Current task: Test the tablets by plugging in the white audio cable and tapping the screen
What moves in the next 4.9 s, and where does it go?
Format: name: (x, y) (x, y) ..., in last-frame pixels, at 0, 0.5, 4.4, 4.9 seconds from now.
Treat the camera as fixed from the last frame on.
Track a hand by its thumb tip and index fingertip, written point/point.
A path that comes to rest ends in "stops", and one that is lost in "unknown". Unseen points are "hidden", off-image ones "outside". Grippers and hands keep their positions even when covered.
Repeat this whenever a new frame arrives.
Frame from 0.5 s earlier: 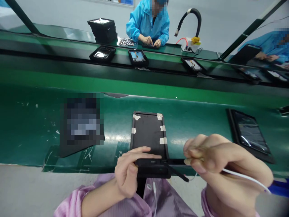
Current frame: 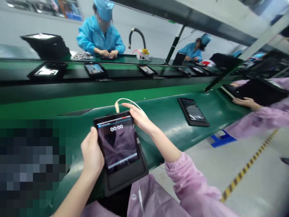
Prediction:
black tablet: (117, 143) (119, 134) stops
white audio cable: (135, 104) (128, 103) hidden hidden
left hand: (97, 125)/(104, 128) (102, 114)/(103, 113) (121, 145)/(109, 133) (121, 145)/(108, 133)

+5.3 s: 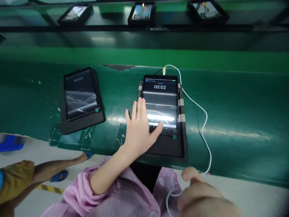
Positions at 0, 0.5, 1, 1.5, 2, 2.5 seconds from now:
white audio cable: hidden (200, 131) (199, 131) (199, 131) (201, 132) (206, 133)
left hand: (162, 120)/(145, 99) (159, 120)/(145, 98) (167, 135)/(147, 97) (166, 134)/(147, 98) (163, 133)/(146, 99) (161, 131)/(147, 97)

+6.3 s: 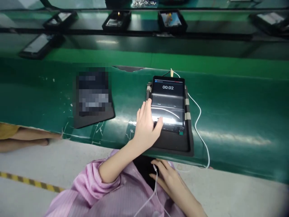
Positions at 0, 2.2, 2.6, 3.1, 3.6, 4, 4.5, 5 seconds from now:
white audio cable: (199, 134) hidden hidden (200, 134) (196, 134) (196, 135) (198, 114) (195, 125)
left hand: (159, 118)/(152, 100) (170, 118)/(155, 98) (171, 119)/(156, 97) (168, 118)/(155, 98) (167, 118)/(155, 98) (167, 118)/(155, 97) (177, 131)/(155, 96) (170, 131)/(157, 97)

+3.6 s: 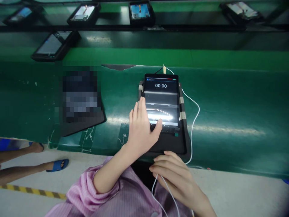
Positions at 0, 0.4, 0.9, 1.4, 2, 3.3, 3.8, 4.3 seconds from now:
black tablet: (162, 102) (162, 102) (162, 102) (161, 105) (160, 104) outside hidden hidden
black foam tray with tape: (166, 140) (166, 140) (166, 140) (166, 140) (161, 139) outside hidden hidden
white audio cable: (191, 136) (191, 136) (192, 114) (190, 125) (208, 119) hidden hidden (195, 149)
black tablet on flat foam tray: (82, 101) (82, 101) (82, 101) (82, 101) (82, 101) (82, 101) (82, 101) (95, 103)
left hand: (160, 119)/(146, 98) (160, 119)/(147, 98) (172, 132)/(146, 97) (165, 132)/(149, 97) (154, 119)/(139, 97) outside (197, 90)/(198, 83) (78, 91)/(75, 88)
right hand: (157, 173)/(150, 172) (157, 172)/(149, 171) (186, 104)/(179, 104) (157, 72)/(161, 71) (272, 25)/(283, 24) unknown

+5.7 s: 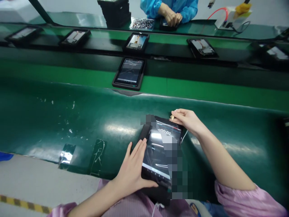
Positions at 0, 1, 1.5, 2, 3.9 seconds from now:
white audio cable: (184, 136) (188, 181) stops
black tablet on flat foam tray: (159, 157) (172, 151) stops
black tablet in deep foam tray: (130, 72) (130, 72) (146, 71) (158, 71) (97, 126)
left hand: (156, 187)/(145, 141) (151, 119)/(144, 105) unknown
right hand: (167, 112)/(173, 115) (196, 123)/(193, 122) unknown

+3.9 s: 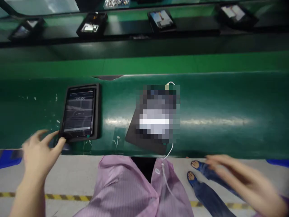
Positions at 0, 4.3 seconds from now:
white audio cable: (170, 152) (187, 144)
left hand: (63, 136)/(61, 136) (153, 142)/(159, 128)
right hand: (213, 171)/(208, 162) (205, 183)/(197, 189)

